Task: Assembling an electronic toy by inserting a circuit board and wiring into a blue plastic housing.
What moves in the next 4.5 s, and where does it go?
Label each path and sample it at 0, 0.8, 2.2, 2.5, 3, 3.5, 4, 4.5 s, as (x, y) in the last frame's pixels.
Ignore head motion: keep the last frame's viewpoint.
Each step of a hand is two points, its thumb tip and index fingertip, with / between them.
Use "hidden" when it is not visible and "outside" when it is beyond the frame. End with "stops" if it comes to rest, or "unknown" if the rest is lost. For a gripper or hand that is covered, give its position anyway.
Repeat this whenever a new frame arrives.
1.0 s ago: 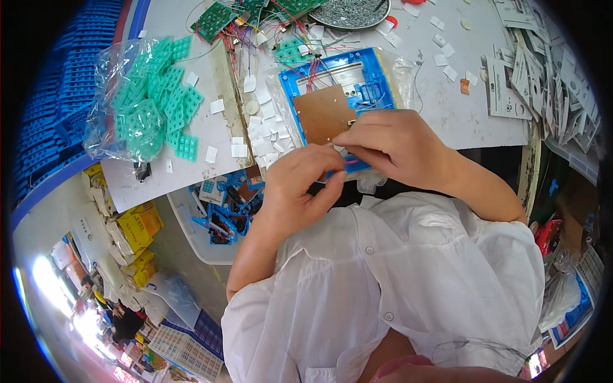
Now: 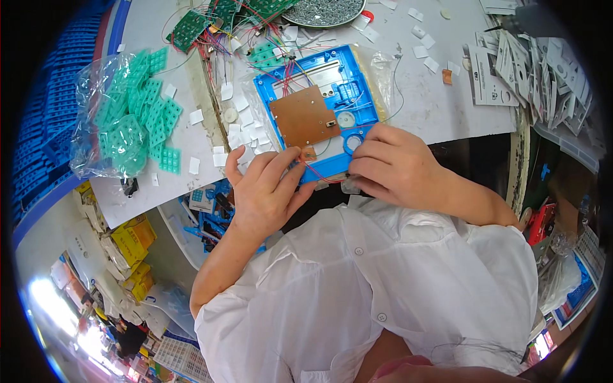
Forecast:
left hand: (304, 183)/(302, 167) (301, 182)/(300, 163) (301, 189)/(299, 166) (300, 188)/(298, 166) (345, 201)/(351, 169) (357, 195)/(366, 166) (347, 182)/(354, 156) (283, 81)/(265, 71)
right hand: (362, 181)/(357, 172) (379, 160)/(377, 152) (375, 168)/(382, 159) (377, 169)/(384, 161) (386, 163)/(383, 147) (379, 163)/(382, 150) (360, 102)/(360, 78) (300, 84)/(299, 58)

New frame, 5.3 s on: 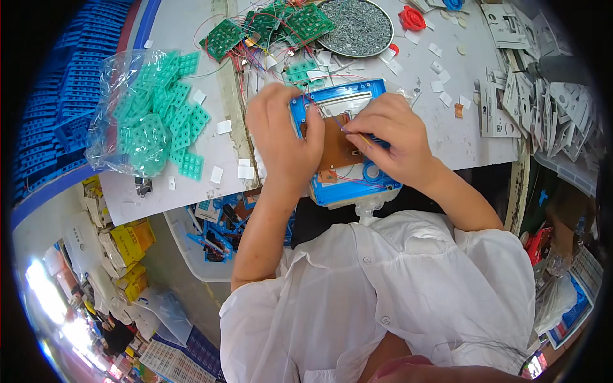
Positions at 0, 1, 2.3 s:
bunch of thin red and purple wires: (321, 107) (319, 98) (332, 99)
left hand: (315, 110)/(302, 90) (332, 172)/(335, 138) (297, 99)/(291, 92)
right hand: (353, 133)/(353, 124) (308, 72)/(296, 62) (362, 88)/(361, 82)

